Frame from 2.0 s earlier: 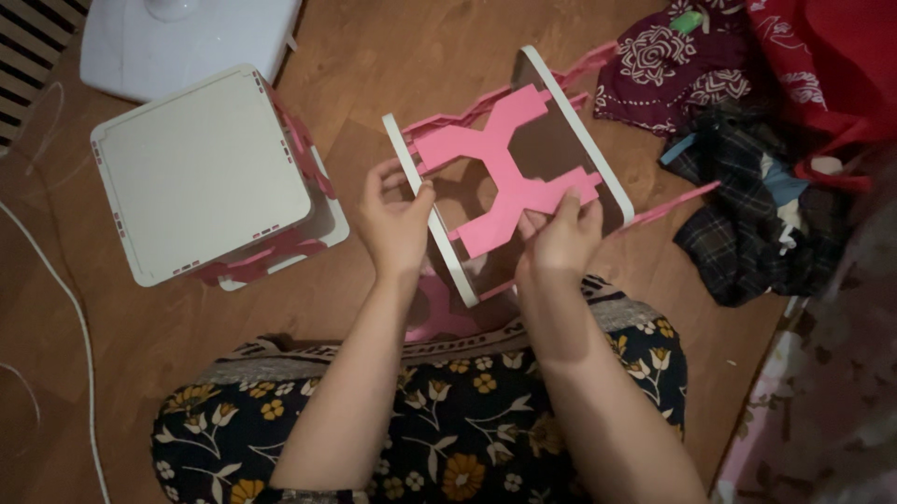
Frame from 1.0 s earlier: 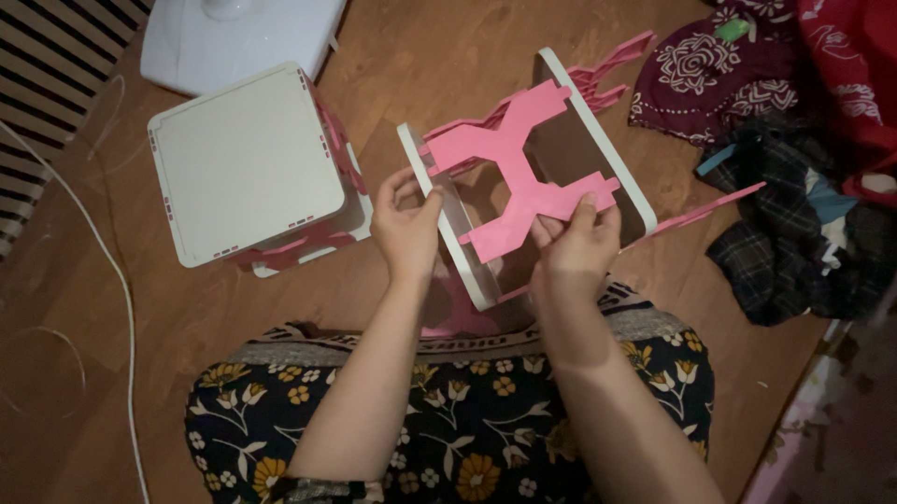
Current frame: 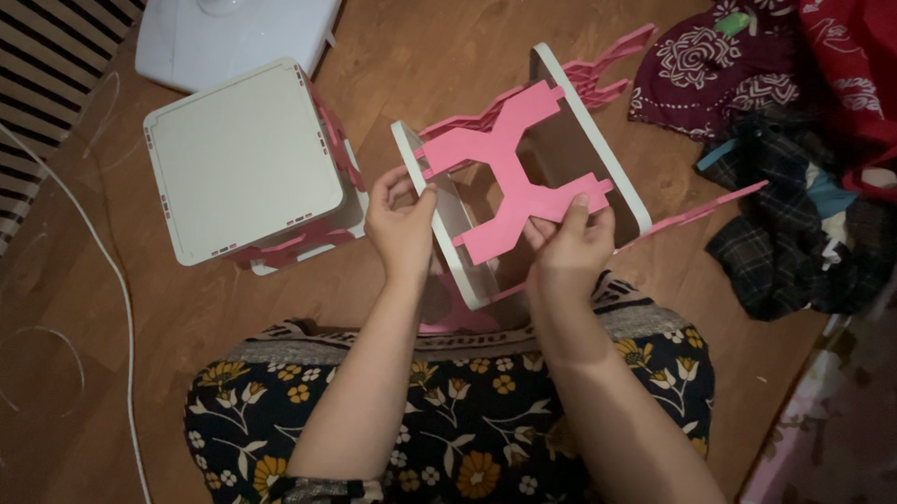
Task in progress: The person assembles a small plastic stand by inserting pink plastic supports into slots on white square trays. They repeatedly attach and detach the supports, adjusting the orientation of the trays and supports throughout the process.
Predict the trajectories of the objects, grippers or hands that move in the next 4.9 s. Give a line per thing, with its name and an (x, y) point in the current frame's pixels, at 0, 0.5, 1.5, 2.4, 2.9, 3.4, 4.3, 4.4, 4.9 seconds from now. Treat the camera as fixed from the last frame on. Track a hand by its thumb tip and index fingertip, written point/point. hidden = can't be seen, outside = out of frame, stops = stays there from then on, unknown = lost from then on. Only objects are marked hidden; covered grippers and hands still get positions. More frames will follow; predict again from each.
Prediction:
pink X-shaped support: (509, 171) (516, 173) (514, 181) (524, 156) (501, 165) (507, 173) stops
left hand: (431, 187)/(408, 169) (439, 181)/(412, 168) (435, 189)/(408, 175) (440, 171)/(412, 154) (447, 175)/(413, 160) (442, 178)/(414, 163) (389, 180)/(383, 180) (355, 196)/(365, 204) (313, 228)/(332, 230)
right hand: (585, 197)/(580, 186) (583, 199)/(591, 186) (580, 207)/(582, 194) (588, 185)/(591, 166) (566, 189)/(549, 180) (575, 193)/(558, 179) (582, 190)/(563, 180) (585, 190)/(566, 178) (583, 186)/(560, 175)

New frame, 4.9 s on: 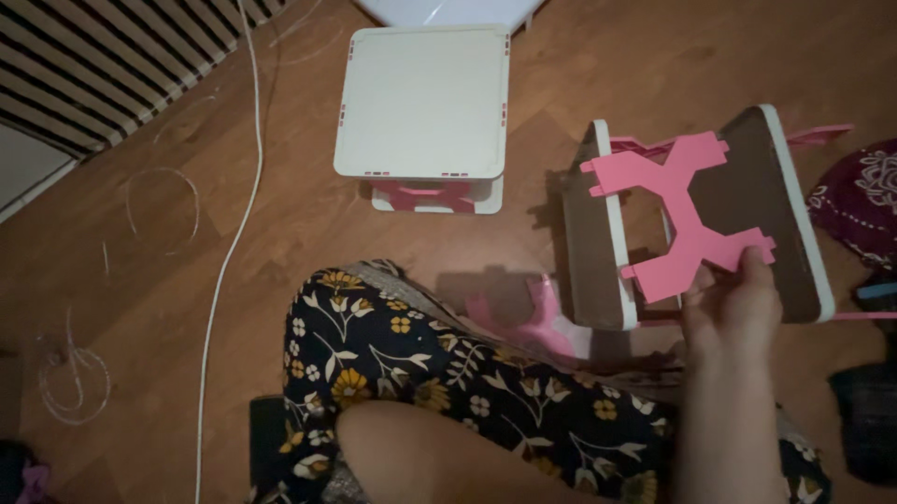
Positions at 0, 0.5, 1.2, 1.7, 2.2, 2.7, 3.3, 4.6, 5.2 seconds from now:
two-tier white tray stand: (425, 115) (425, 115) (426, 111) (439, 121) (448, 127) (447, 128) (363, 108) (471, 152) (475, 150)
left hand: (499, 187)/(509, 195) (505, 172)/(519, 176) (462, 172)/(439, 181) (480, 176)/(470, 171) (491, 183)/(485, 186) (486, 182)/(482, 184) (453, 170)/(435, 164) (567, 237)/(556, 243) (563, 222)/(555, 225)
right hand: (762, 253)/(737, 232) (764, 259)/(737, 238) (766, 262)/(738, 243) (762, 260)/(738, 240) (762, 259)/(736, 240) (763, 255)/(734, 235) (768, 260)/(738, 240) (774, 255)/(745, 232) (783, 262)/(754, 239)

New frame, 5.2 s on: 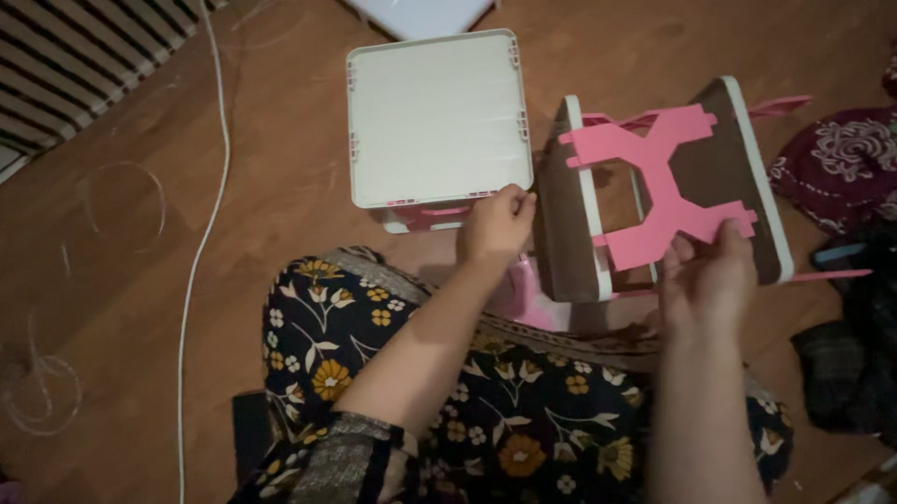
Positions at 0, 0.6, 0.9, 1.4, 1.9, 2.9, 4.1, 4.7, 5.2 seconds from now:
pink X-shaped support: (660, 182) (646, 180) (651, 189) (660, 186) (667, 189) (699, 179) (566, 173) (494, 153) (469, 150)
left hand: (531, 198)/(523, 202) (582, 201)/(557, 190) (591, 207)/(557, 182) (588, 206)/(559, 184) (596, 209)/(563, 187) (386, 132)/(354, 115) (374, 148)/(345, 146) (414, 181)/(418, 157) (423, 181)/(421, 168)
right hand: (739, 226)/(712, 206) (730, 213)/(723, 199) (729, 226)/(720, 208) (737, 226)/(725, 212) (744, 230)/(738, 211) (782, 233)/(782, 212) (654, 212)/(672, 175) (564, 145)/(562, 118) (531, 128)/(526, 103)

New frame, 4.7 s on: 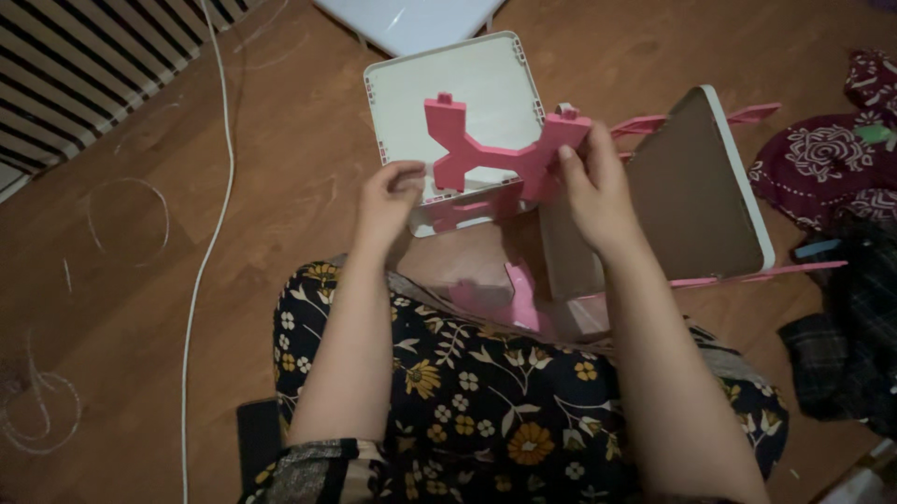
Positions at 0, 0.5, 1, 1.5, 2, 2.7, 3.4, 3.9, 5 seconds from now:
pink X-shaped support: (498, 157) (472, 156) (473, 152) (475, 152) (523, 113) (546, 118) (723, 135) (689, 190) (653, 193)
left hand: (417, 188)/(422, 165) (427, 188)/(424, 176) (424, 184)/(420, 170) (425, 179)/(420, 163) (423, 200)/(427, 190) (433, 198)/(428, 192) (460, 191)/(455, 185) (608, 221)/(569, 198) (564, 216)/(552, 206)
right hand: (563, 148)/(560, 124) (530, 134)/(525, 112) (532, 127)/(531, 98) (538, 131)/(536, 101) (599, 129)/(619, 87) (617, 132)/(624, 110) (792, 178)/(811, 156) (756, 230)/(764, 222) (697, 246)/(699, 234)

